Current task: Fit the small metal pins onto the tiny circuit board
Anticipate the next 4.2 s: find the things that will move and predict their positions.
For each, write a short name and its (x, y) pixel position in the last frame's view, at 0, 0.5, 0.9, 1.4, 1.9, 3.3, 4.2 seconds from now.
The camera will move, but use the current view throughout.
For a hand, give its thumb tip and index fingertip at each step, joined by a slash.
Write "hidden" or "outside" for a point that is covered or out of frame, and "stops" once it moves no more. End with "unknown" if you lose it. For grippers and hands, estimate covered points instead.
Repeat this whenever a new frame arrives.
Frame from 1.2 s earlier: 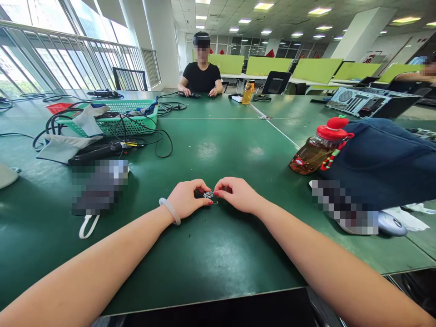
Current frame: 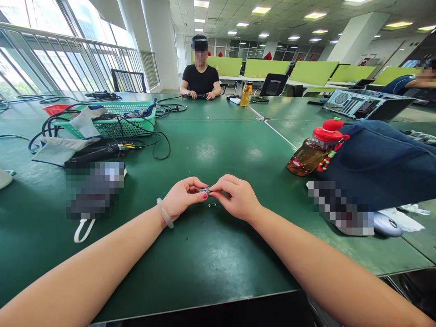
left hand: (211, 196)/(206, 190) (210, 195)/(204, 189) (210, 199)/(206, 192) (208, 206)/(206, 197) stops
right hand: (212, 193)/(210, 193) (211, 201)/(208, 187) (212, 208)/(214, 207) (213, 203)/(214, 204) (213, 201)/(213, 203) (215, 201)/(215, 203) (217, 197)/(217, 199)

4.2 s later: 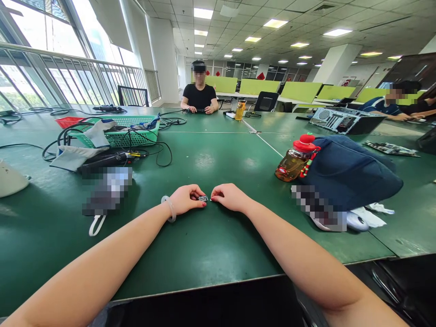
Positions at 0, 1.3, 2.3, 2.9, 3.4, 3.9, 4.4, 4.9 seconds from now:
left hand: (206, 206)/(204, 198) (209, 204)/(203, 197) (207, 196)/(207, 190) (202, 198)/(208, 193) (152, 178)/(158, 174) (155, 182)/(156, 178) unknown
right hand: (213, 199)/(213, 201) (210, 194)/(210, 196) (206, 197)/(209, 195) (200, 205)/(208, 204) (209, 194)/(218, 197) (208, 197)/(215, 200) stops

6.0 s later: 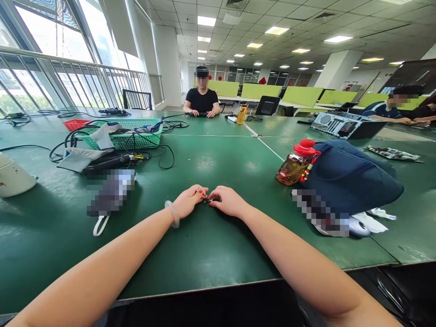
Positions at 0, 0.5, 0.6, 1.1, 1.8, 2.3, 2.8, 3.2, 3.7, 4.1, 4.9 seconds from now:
left hand: (207, 190)/(204, 196) (201, 189)/(205, 193) (200, 190)/(204, 190) (207, 202)/(211, 197) (207, 199)/(207, 193) (208, 199)/(210, 190) (209, 200)/(211, 189) (209, 201)/(211, 190) (204, 199)/(208, 197) stops
right hand: (210, 204)/(209, 201) (209, 204)/(207, 206) (211, 201)/(208, 203) (215, 195)/(210, 196) (209, 194)/(210, 194) (207, 193)/(210, 194) (208, 191)/(211, 195) (206, 195)/(208, 198) (216, 208)/(214, 207) (216, 206)/(215, 208) (214, 201)/(214, 203)

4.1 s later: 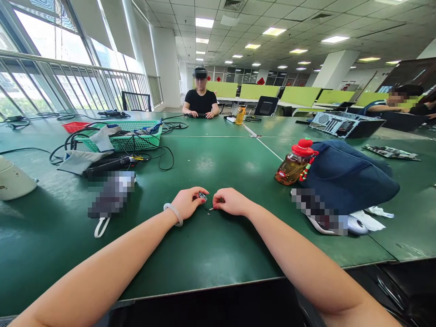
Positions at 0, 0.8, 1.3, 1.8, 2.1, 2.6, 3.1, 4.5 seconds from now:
right hand: (216, 207)/(215, 209) (214, 201)/(214, 204) (211, 198)/(209, 200) (207, 198)/(212, 204) (207, 211)/(212, 211) (211, 214)/(209, 212) (209, 208)/(209, 211) (207, 208)/(207, 210)

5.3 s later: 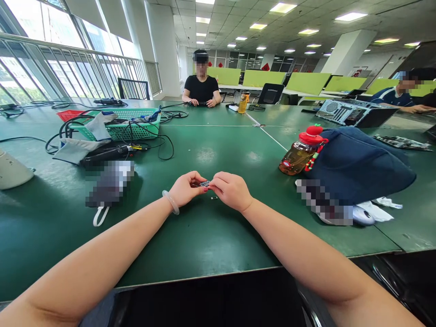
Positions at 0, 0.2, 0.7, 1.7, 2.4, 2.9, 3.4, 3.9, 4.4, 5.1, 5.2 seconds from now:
left hand: (209, 190)/(204, 185) (208, 188)/(203, 183) (209, 197)/(205, 190) (210, 197)/(205, 191) (210, 191)/(212, 184) (155, 174)/(161, 169) (156, 173)/(155, 171) (195, 178)/(199, 175) (203, 182)/(207, 185) (202, 187)/(206, 181) (204, 188)/(208, 181)
right hand: (209, 187)/(210, 188) (208, 188)/(208, 183) (214, 195)/(216, 198) (210, 188)/(209, 190) (205, 193)/(210, 192) (210, 186)/(212, 188) (213, 185)/(213, 189) (209, 196)/(208, 188) (210, 197)/(207, 192) (212, 188)/(210, 187) (211, 186)/(210, 187)

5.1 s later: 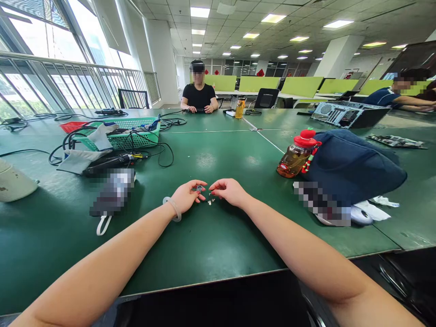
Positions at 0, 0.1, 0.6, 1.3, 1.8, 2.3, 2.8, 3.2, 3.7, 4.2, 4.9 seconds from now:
left hand: (202, 192)/(206, 186) (204, 193)/(208, 186) (208, 198)/(213, 185) (202, 194)/(208, 190) (202, 192)/(208, 191) (208, 199)/(207, 193) (209, 199)/(208, 193) (208, 196)/(208, 191) (205, 195)/(206, 190) (205, 196)/(205, 190) (210, 201)/(207, 195)
right hand: (212, 193)/(210, 192) (211, 191)/(210, 192) (208, 191)/(209, 194) (216, 198)/(215, 198) (215, 196)/(216, 199) (210, 194)/(208, 195) (209, 195)/(209, 197) (209, 192)/(211, 195) (211, 201)/(211, 201) (214, 202)/(214, 203) (212, 193)/(210, 196)

